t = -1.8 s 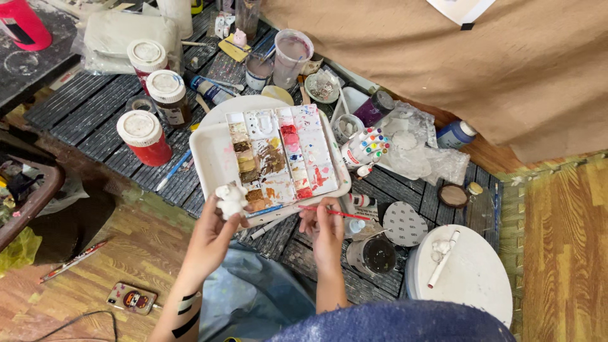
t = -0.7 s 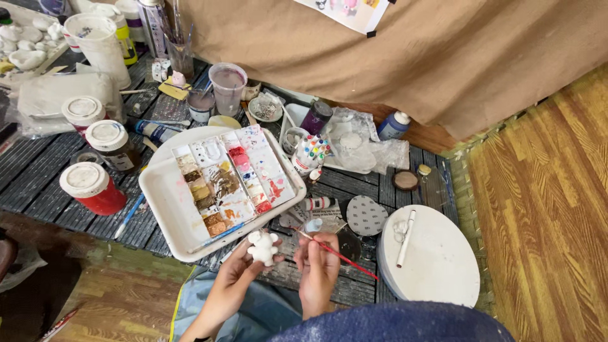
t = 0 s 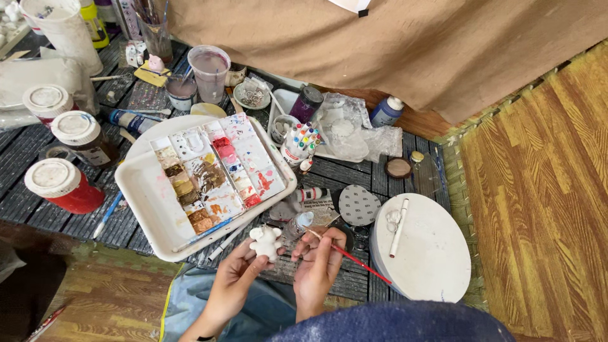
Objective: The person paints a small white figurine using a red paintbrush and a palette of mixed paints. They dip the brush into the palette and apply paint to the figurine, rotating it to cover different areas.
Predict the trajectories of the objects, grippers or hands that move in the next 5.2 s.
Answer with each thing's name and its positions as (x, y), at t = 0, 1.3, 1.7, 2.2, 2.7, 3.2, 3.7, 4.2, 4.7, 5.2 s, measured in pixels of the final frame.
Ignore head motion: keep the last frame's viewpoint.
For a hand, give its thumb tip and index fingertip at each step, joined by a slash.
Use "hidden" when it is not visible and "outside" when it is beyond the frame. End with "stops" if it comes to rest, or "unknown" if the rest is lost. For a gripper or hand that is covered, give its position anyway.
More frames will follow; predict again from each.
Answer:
small white bear figurine: (265, 242) (262, 243) (255, 241) (245, 237) (235, 234) (239, 238) (243, 237) (251, 240) (256, 241) (257, 244)
red paintbrush: (347, 255) (339, 262) (333, 267) (334, 262) (332, 257) (332, 262) (329, 262) stops
left hand: (263, 258)/(269, 235) (256, 258)/(259, 237) (251, 255)/(255, 243) (242, 250)/(240, 240) (232, 246)/(232, 229) (237, 250)/(236, 239) (235, 248)/(238, 234) (248, 257)/(241, 247) (252, 257)/(245, 247) (255, 261)/(248, 249)
right hand: (328, 240)/(323, 236) (310, 253)/(308, 252) (307, 249)/(307, 244) (306, 247)/(307, 244) (300, 250)/(299, 248) (299, 250)/(298, 247) (301, 250)/(300, 245) (294, 257)/(292, 253) (289, 256)/(292, 252) (290, 252)/(291, 250)

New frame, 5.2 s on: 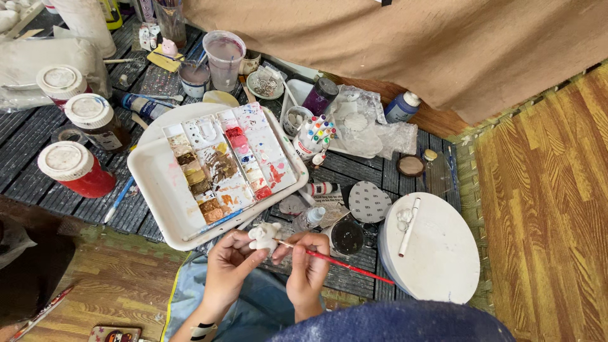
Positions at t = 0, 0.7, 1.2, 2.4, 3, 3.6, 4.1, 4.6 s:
small white bear figurine: (264, 237) (267, 239) (266, 239) (250, 244) (253, 237) (257, 238) (257, 239) (248, 237)
red paintbrush: (334, 261) (335, 268) (337, 267) (339, 263) (331, 263) (328, 257) (328, 253) (304, 278)
left hand: (261, 253)/(255, 241) (264, 254)/(260, 229) (264, 255)/(259, 230) (240, 249)/(269, 220) (238, 232)/(257, 211) (240, 240)/(259, 209) (243, 244)/(260, 211) (230, 239)/(250, 207)
right hand: (298, 246)/(299, 244) (303, 254)/(302, 250) (303, 248)/(305, 246) (314, 252)/(311, 249) (294, 249)/(297, 247) (289, 247)/(291, 247) (288, 244)/(289, 247) (267, 261)/(276, 259)

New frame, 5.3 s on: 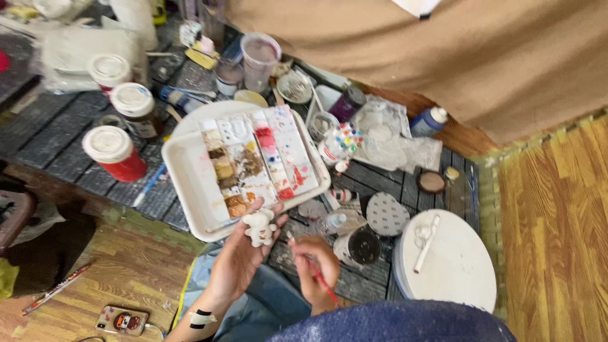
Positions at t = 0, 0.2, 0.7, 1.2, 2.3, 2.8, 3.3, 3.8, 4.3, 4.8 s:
small white bear figurine: (258, 227) (220, 215) (164, 175) (173, 151) (181, 158) (180, 162) (201, 190) (213, 207) (234, 217) (225, 214)
red paintbrush: (315, 272) (310, 239) (263, 68) (248, 54) hidden (244, 59) stops
dark blue paintbrush: hidden hidden hidden hidden (228, 67) (262, 112) (310, 178) (329, 283) (386, 198) (384, 202)
left hand: (241, 223)/(262, 200) (202, 214)/(222, 187) (156, 185)/(158, 151) (166, 157)/(168, 131) (172, 161)/(179, 139) (170, 164)/(178, 142) (193, 200)/(200, 167) (206, 215)/(212, 181) (228, 224)/(235, 191) (219, 222)/(226, 189)
right hand: (297, 250)/(295, 244) (300, 215)/(287, 201) (261, 74)/(258, 75) (248, 66)/(252, 73) (243, 79)/(242, 70) (245, 73)/(245, 73) (295, 170)/(298, 168) (313, 257)/(314, 254) (365, 191)/(366, 199) (362, 196)/(362, 201)

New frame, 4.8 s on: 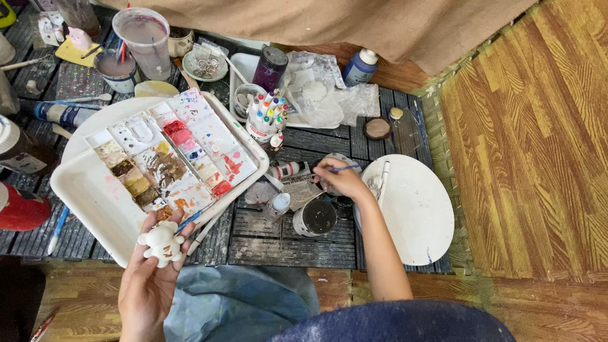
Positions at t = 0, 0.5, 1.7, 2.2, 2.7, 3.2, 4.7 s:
small white bear figurine: (161, 242) (123, 247) (123, 241) (188, 240) (200, 245) stops
dark blue paintbrush: (340, 169) (371, 169) (228, 196) (272, 236) (288, 236) (288, 228) (295, 252)
left hand: (154, 255)/(155, 213) (115, 261)/(113, 218) (113, 258)/(112, 218) (180, 257)/(178, 217) (195, 267)/(191, 220) (210, 272)/(186, 222) (213, 269)/(185, 223)
right hand: (317, 169)/(319, 174) (347, 159)/(343, 159) (215, 199)/(215, 197) (253, 238)/(253, 232) (268, 239)/(265, 235) (269, 232)/(262, 230) (269, 252)/(262, 249)

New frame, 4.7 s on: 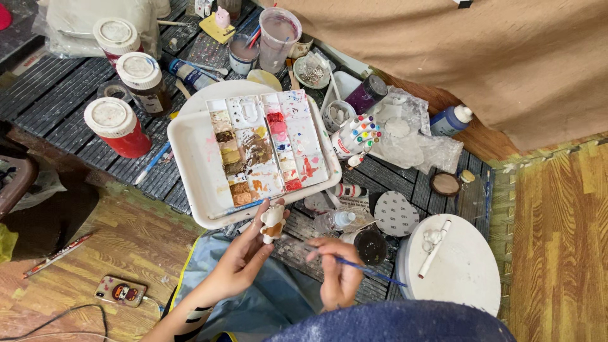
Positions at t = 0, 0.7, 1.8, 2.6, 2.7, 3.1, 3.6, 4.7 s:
small white bear figurine: (273, 223) (274, 227) (274, 225) (275, 224) (275, 226) (275, 228) (273, 226) (201, 207)
dark blue paintbrush: (351, 264) (344, 261) (345, 268) (348, 271) (355, 268) (353, 269) (313, 272) (310, 204)
left hand: (272, 249)/(267, 199) (271, 253)/(271, 202) (271, 248)/(272, 200) (272, 249)/(273, 200) (272, 249)/(276, 204) (271, 249)/(276, 205) (271, 249)/(274, 203) (207, 233)/(200, 188)
right hand: (327, 254)/(320, 249) (327, 253)/(321, 248) (326, 256)/(321, 253) (325, 259)/(320, 255) (332, 258)/(325, 253) (334, 259)/(329, 254) (308, 270)/(313, 261) (297, 200)/(298, 199)

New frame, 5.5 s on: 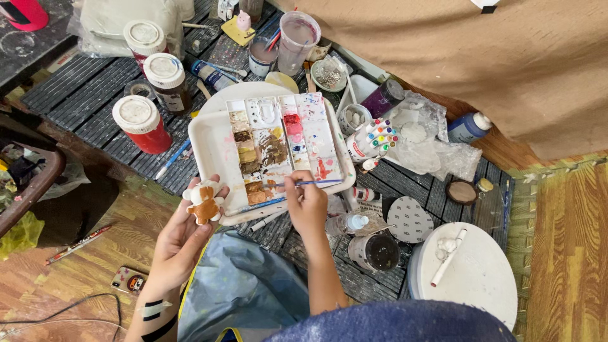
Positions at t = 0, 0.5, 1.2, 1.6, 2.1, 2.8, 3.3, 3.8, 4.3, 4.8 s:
small white bear figurine: (203, 202) (211, 203) (248, 214) (264, 224) (261, 221) (263, 226) (263, 225) (266, 219) stops
dark blue paintbrush: (306, 183) (294, 181) (327, 211) (339, 226) (337, 232) (345, 226) (324, 284) (319, 269) (323, 272) (318, 266)
left hand: (210, 227)/(198, 180) (215, 227)/(207, 180) (243, 242)/(243, 196) (258, 248)/(260, 203) (256, 244)/(258, 203) (259, 249)/(266, 210) (260, 247)/(269, 212) (263, 242)/(269, 208) (264, 243)/(264, 202) (264, 242)/(264, 201)
right hand: (286, 179)/(289, 182) (277, 179)/(281, 182) (323, 206)/(314, 208) (320, 220)/(317, 219) (317, 225)/(315, 224) (330, 221)/(325, 219) (309, 273)/(310, 259) (303, 252)/(300, 243) (302, 251)/(296, 244) (298, 246)/(295, 236)

